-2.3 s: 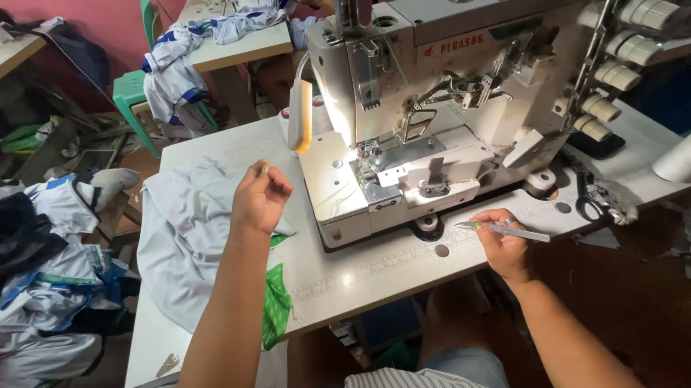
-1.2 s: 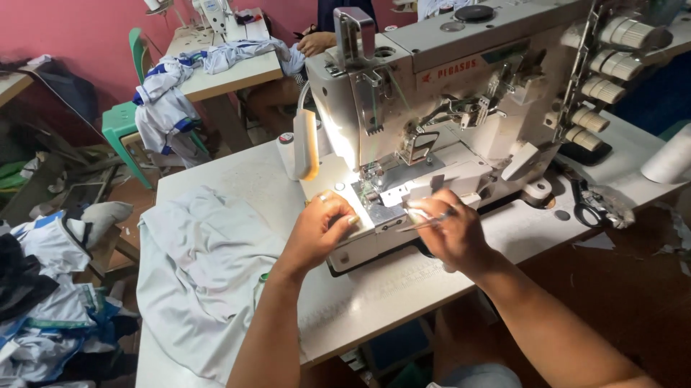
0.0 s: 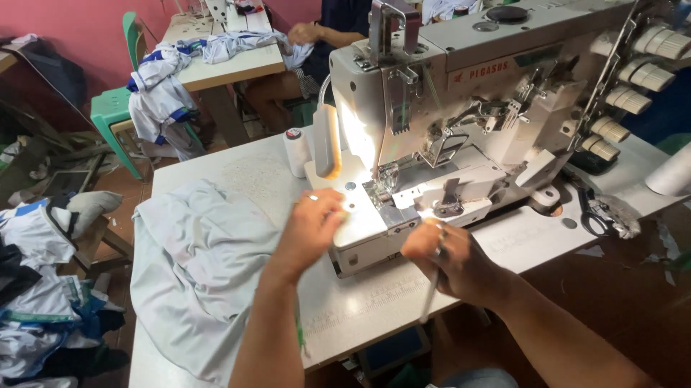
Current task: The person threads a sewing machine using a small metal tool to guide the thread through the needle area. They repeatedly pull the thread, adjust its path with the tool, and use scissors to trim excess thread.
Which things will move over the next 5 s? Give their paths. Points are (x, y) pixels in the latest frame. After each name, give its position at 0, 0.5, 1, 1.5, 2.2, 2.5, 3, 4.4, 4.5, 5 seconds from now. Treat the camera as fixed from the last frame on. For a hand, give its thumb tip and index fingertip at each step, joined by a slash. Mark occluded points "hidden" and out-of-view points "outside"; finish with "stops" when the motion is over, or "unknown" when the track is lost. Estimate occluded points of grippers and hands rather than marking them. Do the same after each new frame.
metal tweezers: (433, 280) (535, 358) (518, 271) (509, 261) (476, 335) (470, 334) (473, 316) (438, 200) stops
thin green thread: (365, 199) (424, 240) (414, 263) (411, 275) (404, 270) (406, 266) (403, 259) (387, 181) stops
left hand: (343, 211)/(339, 217) (411, 260)/(416, 241) (438, 318)/(449, 316) (441, 350)/(445, 342) (405, 315)/(399, 293) (402, 313)/(399, 291) (406, 315)/(394, 278) (375, 199)/(375, 189) (375, 200)/(374, 190) (369, 194)/(376, 186)
right hand: (409, 253)/(407, 259) (475, 318)/(471, 315) (495, 288)/(500, 262) (524, 288)/(517, 267) (438, 330)/(444, 325) (431, 329)/(435, 321) (434, 311)/(433, 303) (407, 191)/(410, 195) stops

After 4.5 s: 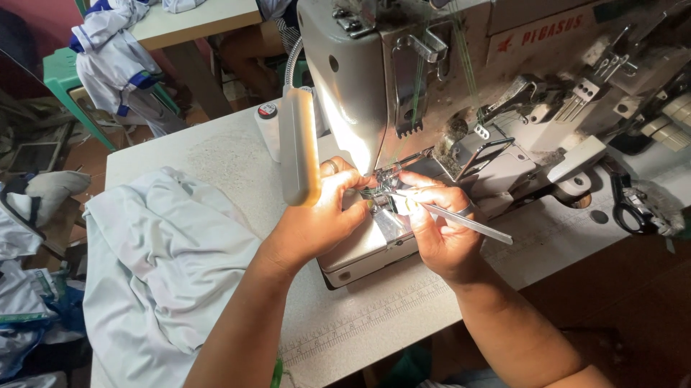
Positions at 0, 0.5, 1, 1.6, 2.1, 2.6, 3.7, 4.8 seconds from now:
metal tweezers: (450, 217) (450, 217) (449, 220) (448, 223) (447, 226) (451, 224) (476, 213) (478, 202)
thin green thread: (382, 190) (379, 190) (380, 191) (380, 191) (384, 190) (384, 189) (381, 187) (351, 192)
left hand: (367, 207)/(366, 193) (359, 200)/(368, 188) (356, 199)/(367, 189) (365, 198)/(367, 193) (367, 193)/(370, 191) (370, 195)/(373, 191) (369, 186)/(375, 185) (324, 193)/(323, 192)
right hand: (408, 203)/(413, 207) (408, 202)/(412, 208) (406, 203)/(410, 210) (405, 206)/(410, 210) (405, 206)/(410, 210) (407, 205)/(412, 208) (433, 205)/(440, 203) (431, 194)/(440, 194)

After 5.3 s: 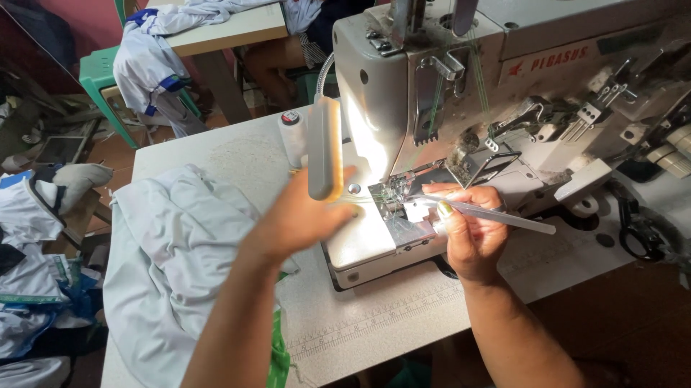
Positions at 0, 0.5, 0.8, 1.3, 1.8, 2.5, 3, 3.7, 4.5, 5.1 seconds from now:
metal tweezers: (484, 212) (485, 213) (486, 215) (484, 219) (372, 232) (454, 240) (468, 249) (450, 239) (451, 240) (461, 234)
thin green thread: (367, 200) (333, 201) (367, 200) (352, 208) (354, 230) (394, 203) (396, 200) (397, 197) (387, 198) (386, 205)
left hand: (348, 210)/(353, 176) (265, 200)/(261, 213) (347, 218)/(346, 182) (321, 207)/(305, 216) (331, 250)/(312, 255) (390, 213)/(374, 191) (388, 197)/(377, 197) (384, 200)/(372, 197) (372, 206)/(365, 206) (377, 210)/(377, 196)
right hand: (440, 202)/(445, 202) (444, 203)/(449, 203) (442, 203)/(446, 203) (443, 207)/(445, 205) (397, 209)/(394, 218) (460, 265)/(459, 247) (425, 234)/(444, 232) (419, 223)/(419, 220) (419, 221)/(419, 223) (421, 229)/(422, 231)

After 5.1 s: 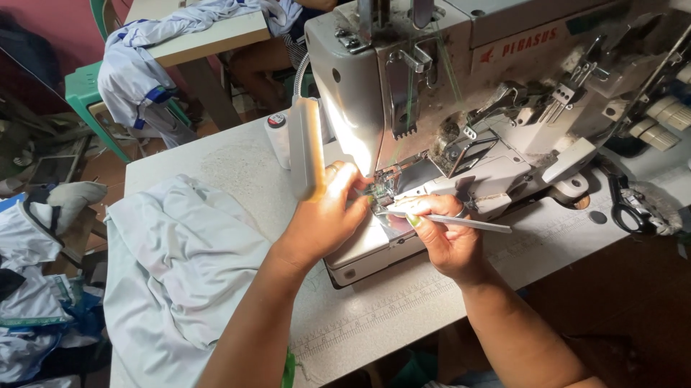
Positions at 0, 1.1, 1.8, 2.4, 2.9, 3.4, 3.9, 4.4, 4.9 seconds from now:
thin green thread: (376, 197) (373, 197) (348, 197) (352, 196) (350, 201) (378, 204) (380, 199) (378, 196) (371, 193)
left hand: (367, 203)/(366, 189) (360, 202)/(356, 192) (317, 186)/(314, 188) (326, 195)/(323, 199) (324, 201)/(320, 202) (366, 207)/(372, 200) (369, 207)/(364, 207) (368, 202)/(361, 194) (357, 198)/(347, 205)
right hand: (410, 218)/(412, 220) (414, 209)/(418, 207) (408, 213)/(412, 212) (401, 208)/(408, 207) (416, 202)/(418, 204) (409, 209)/(409, 212) (424, 206)/(428, 204) (414, 206)/(415, 205) (410, 204)/(412, 205)

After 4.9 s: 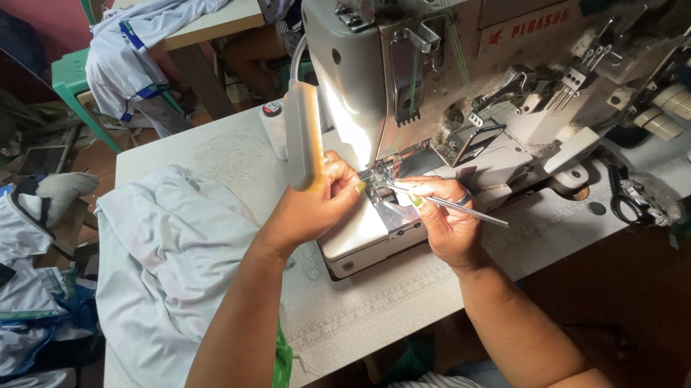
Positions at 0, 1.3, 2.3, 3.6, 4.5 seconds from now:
metal tweezers: (448, 205) (451, 207) (460, 193) (479, 194) (459, 207)
thin green thread: (371, 184) (333, 193) (383, 189) (376, 190) (377, 190)
left hand: (357, 189)/(347, 197) (281, 193)/(269, 212) (370, 193)/(371, 190) (365, 199)/(360, 206) (363, 198)/(360, 195)
right hand: (412, 195)/(414, 197) (412, 195)/(417, 193) (423, 193)/(427, 192) (448, 192)/(451, 189) (424, 201)/(426, 198)

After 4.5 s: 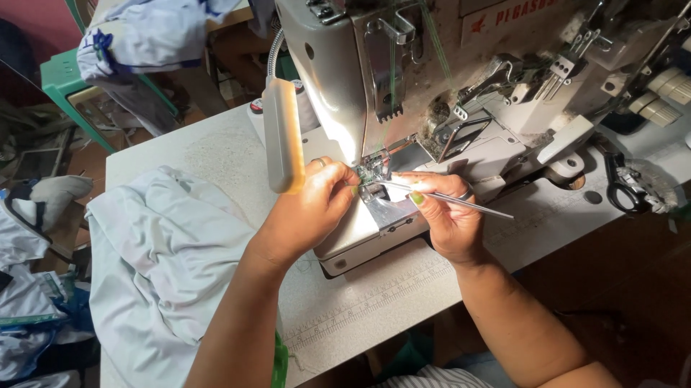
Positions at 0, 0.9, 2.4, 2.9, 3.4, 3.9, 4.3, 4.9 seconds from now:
metal tweezers: (448, 198) (454, 189) (449, 204) (462, 198) (465, 190) (467, 185) (460, 189) (470, 221)
thin green thread: (366, 183) (351, 181) (360, 188) (351, 188) (320, 192) (367, 186) (354, 186) (359, 188)
left hand: (353, 192)/(350, 189) (327, 181)/(328, 180) (336, 196)/(349, 194) (333, 192)/(325, 194) (270, 199)/(255, 212) (353, 186)/(353, 177) (333, 188)/(323, 191) (343, 193)/(341, 189)
right hand: (413, 193)/(415, 190) (415, 187)/(418, 183) (412, 202)/(413, 202) (423, 199)/(426, 199) (434, 190)/(438, 188) (439, 185)/(446, 181) (430, 189)/(433, 185) (432, 229)/(436, 227)

